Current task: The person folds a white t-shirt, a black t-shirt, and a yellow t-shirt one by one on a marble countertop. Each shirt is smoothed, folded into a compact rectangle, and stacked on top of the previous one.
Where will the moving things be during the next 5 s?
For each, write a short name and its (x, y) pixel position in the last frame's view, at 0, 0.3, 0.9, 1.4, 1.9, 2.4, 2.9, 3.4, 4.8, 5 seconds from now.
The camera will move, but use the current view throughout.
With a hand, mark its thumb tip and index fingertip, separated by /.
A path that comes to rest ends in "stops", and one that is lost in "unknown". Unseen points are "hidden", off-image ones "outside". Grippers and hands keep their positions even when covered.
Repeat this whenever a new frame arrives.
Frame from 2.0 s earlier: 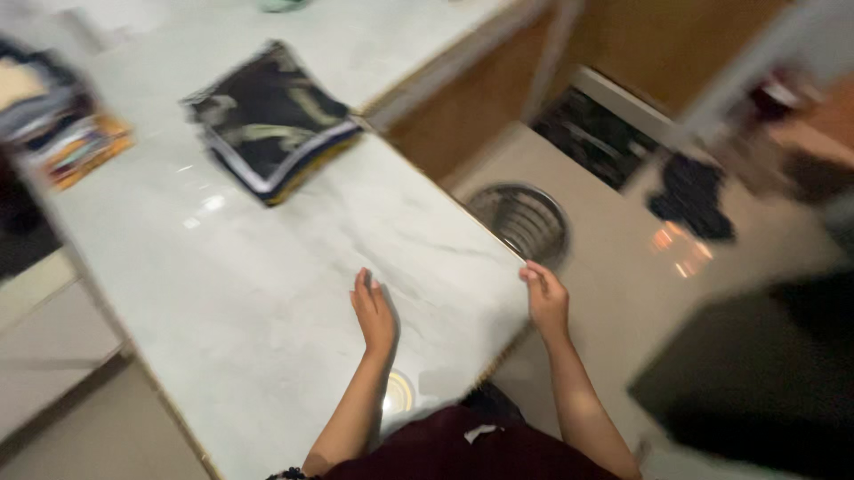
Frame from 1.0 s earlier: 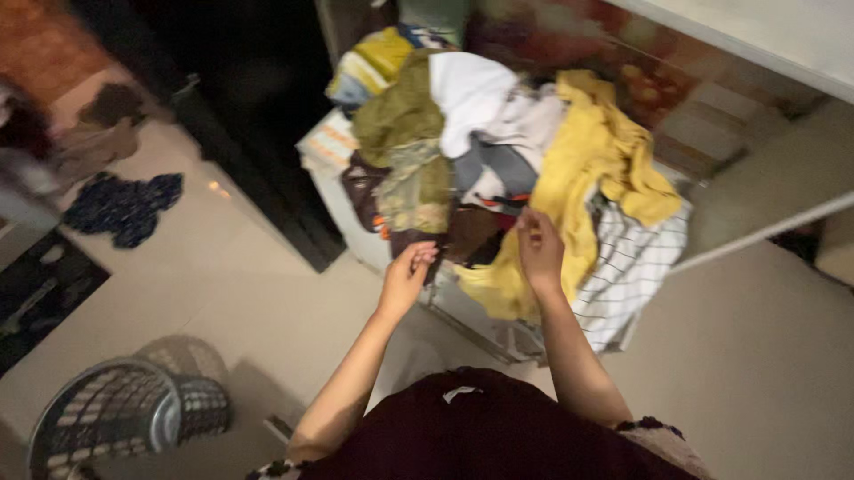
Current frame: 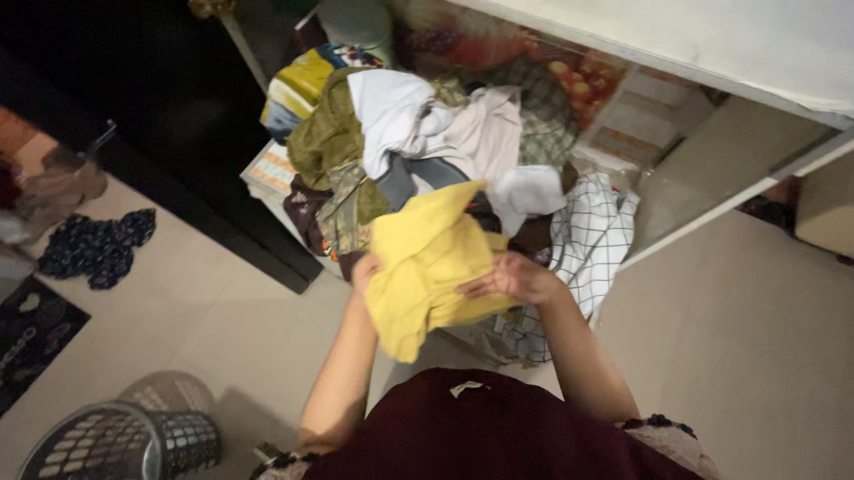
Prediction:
yellow t-shirt: (430, 267) (364, 324) (252, 349) (197, 418) (218, 425) outside (120, 435) (115, 408) (140, 446) (132, 423)
left hand: (384, 257)/(414, 227) (302, 335)/(330, 286) (175, 434)/(168, 404) (184, 433)/(138, 407) (187, 426)/(191, 418) outside (0, 429)/(37, 419) outside (84, 454)/(88, 424) (181, 438)/(135, 440)
right hand: (509, 260)/(472, 265) (382, 286)/(363, 273) (273, 261)/(268, 254) (149, 375)/(147, 367) (138, 379)/(133, 376) (161, 379)/(149, 359) (171, 362)/(147, 334) (225, 451)/(220, 421) (175, 376)/(162, 382) (137, 387)/(130, 397)

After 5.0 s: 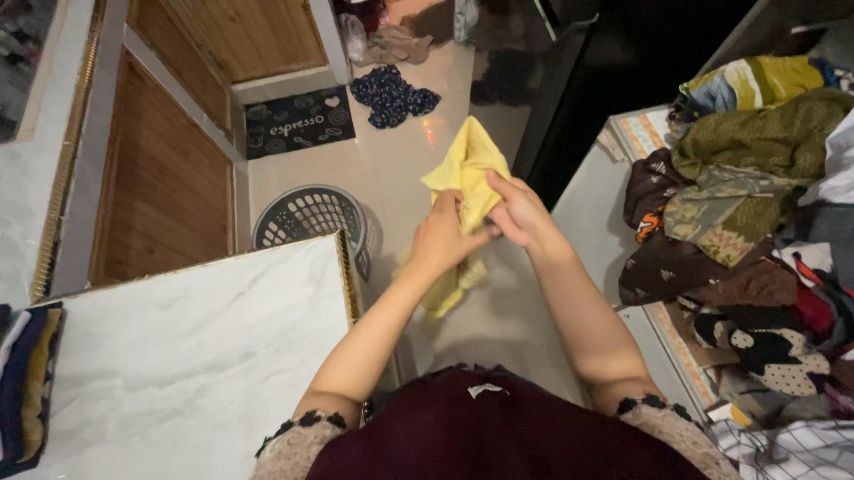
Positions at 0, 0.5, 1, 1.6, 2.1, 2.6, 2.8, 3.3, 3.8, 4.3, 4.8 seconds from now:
yellow t-shirt: (463, 193) (474, 235) (458, 230) (474, 234) (507, 140) (480, 323) (467, 282) (322, 178) (232, 387) (238, 405) (227, 437)
left hand: (483, 232)/(455, 205) (475, 167)/(467, 145) (377, 149)/(378, 149) (363, 141)/(362, 150) (374, 78)/(377, 36) (408, 264)/(403, 257) (388, 250)/(384, 228) (167, 148)/(175, 126) outside outside outside
right hand: (488, 175)/(470, 176) (489, 256)/(512, 232) (557, 216)/(549, 219) (589, 171)/(588, 173) (669, 104)/(691, 69) (549, 336)/(550, 321) (535, 247)/(533, 236) (463, 223)/(457, 209) (362, 443)/(319, 459) outside (308, 276)/(289, 258)

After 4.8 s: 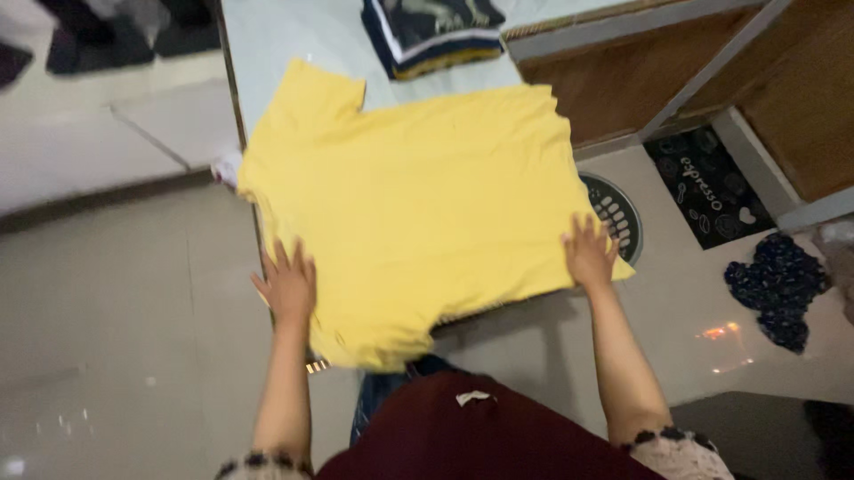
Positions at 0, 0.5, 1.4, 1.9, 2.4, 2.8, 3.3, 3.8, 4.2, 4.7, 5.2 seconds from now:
yellow t-shirt: (420, 207) (432, 194) (438, 203) (433, 216) (424, 181) (417, 193) (406, 200) (412, 181) (409, 185) (408, 196) (416, 201)
left hand: (314, 260)/(298, 238) (290, 300)/(280, 303) (358, 292)/(337, 281) (492, 103)/(495, 89) (508, 83)/(504, 56) (377, 161)/(356, 136) (318, 114)/(314, 99) (373, 117)/(352, 97) (366, 130)/(338, 106) (361, 136)/(331, 113) (365, 139)/(334, 118)
right hand: (565, 239)/(580, 217) (599, 208)/(609, 206) (613, 216)/(614, 223) (610, 235)/(612, 244) (601, 216)/(622, 207) (463, 165)/(465, 138) (504, 94)/(497, 60) (447, 83)/(450, 64) (482, 93)/(486, 70) (466, 150)/(473, 124) (479, 190)/(485, 162)

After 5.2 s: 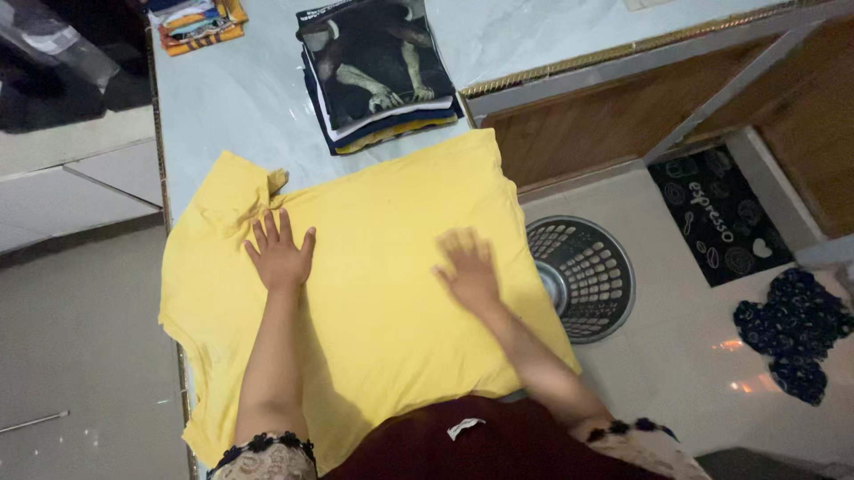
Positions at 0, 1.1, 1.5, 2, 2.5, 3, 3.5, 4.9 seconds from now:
yellow t-shirt: (371, 291) (368, 281) (365, 274) (375, 297) (378, 314) (382, 315) (388, 301) (361, 281)
left hand: (312, 230)/(280, 209) (324, 378)/(297, 354) (295, 394)/(266, 377) (275, 425)/(252, 408) (261, 442)/(245, 424) (257, 444)/(240, 426) (283, 465)/(280, 457) (186, 382)/(174, 374)
right hand: (438, 273)/(443, 242) (401, 341)/(401, 313) (405, 340)/(415, 306) (528, 329)/(545, 305) (566, 315)/(573, 314) (571, 334)/(571, 332) (600, 317)/(602, 318) (532, 240)/(531, 237)

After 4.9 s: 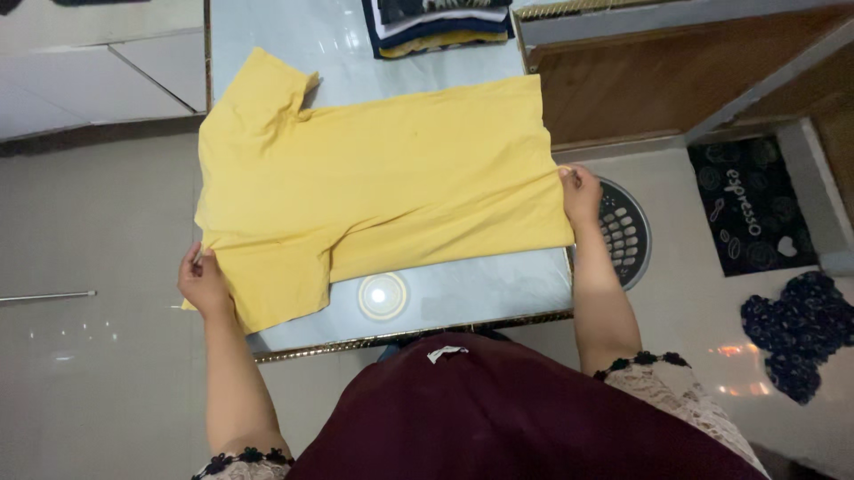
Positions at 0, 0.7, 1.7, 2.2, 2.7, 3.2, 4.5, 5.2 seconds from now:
yellow t-shirt: (387, 184) (379, 181) (374, 176) (347, 177) (353, 166) (333, 175) (353, 168) (346, 176)
left hand: (209, 252)/(198, 244) (334, 220)/(328, 207) (391, 232)/(395, 221) (192, 243)/(181, 251) (213, 208)/(201, 196) (222, 241)/(193, 207) (212, 226)/(191, 206) (170, 153)/(174, 149)
right hand: (564, 172)/(563, 170) (574, 191)/(581, 188) (461, 205)/(476, 172) (292, 238)/(326, 245) (304, 213)/(319, 184) (289, 221)/(310, 184) (423, 159)/(434, 133) (396, 91)/(394, 91)

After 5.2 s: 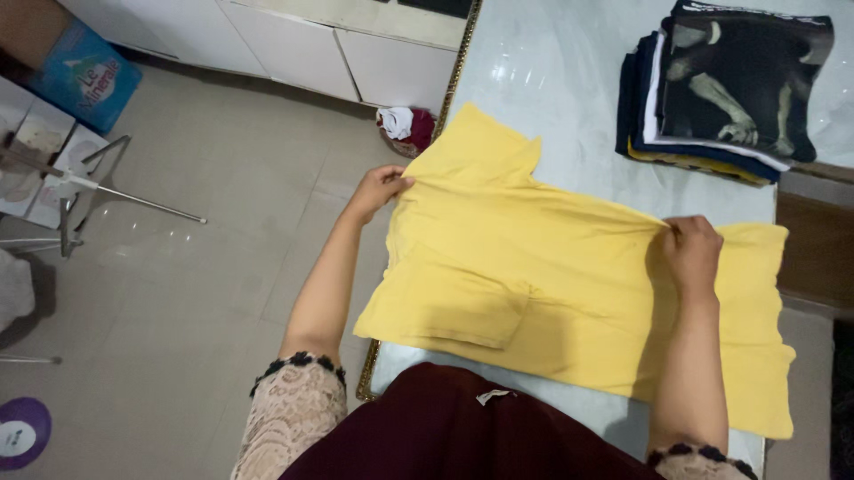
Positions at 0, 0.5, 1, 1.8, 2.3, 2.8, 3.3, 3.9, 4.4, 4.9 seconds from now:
yellow t-shirt: (574, 287) (573, 318) (586, 333) (577, 330) (578, 332) (578, 335) (583, 325) (578, 313) (571, 310) (581, 311)
left hand: (409, 183)/(410, 177) (378, 239)/(384, 239) (397, 245)/(387, 228) (416, 345)/(416, 331) (447, 346)/(447, 326) (407, 335)/(413, 328) (396, 236)/(390, 248) (400, 213)/(400, 207) (386, 196)/(400, 196) (417, 297)/(399, 263)
right hand: (671, 229)/(666, 226) (553, 247)/(558, 240) (509, 363)/(495, 345) (490, 373)/(491, 360) (488, 374)/(484, 362) (503, 367)/(499, 356) (524, 302)/(525, 297) (556, 278)/(566, 258) (552, 284)/(565, 256) (527, 324)/(532, 290)

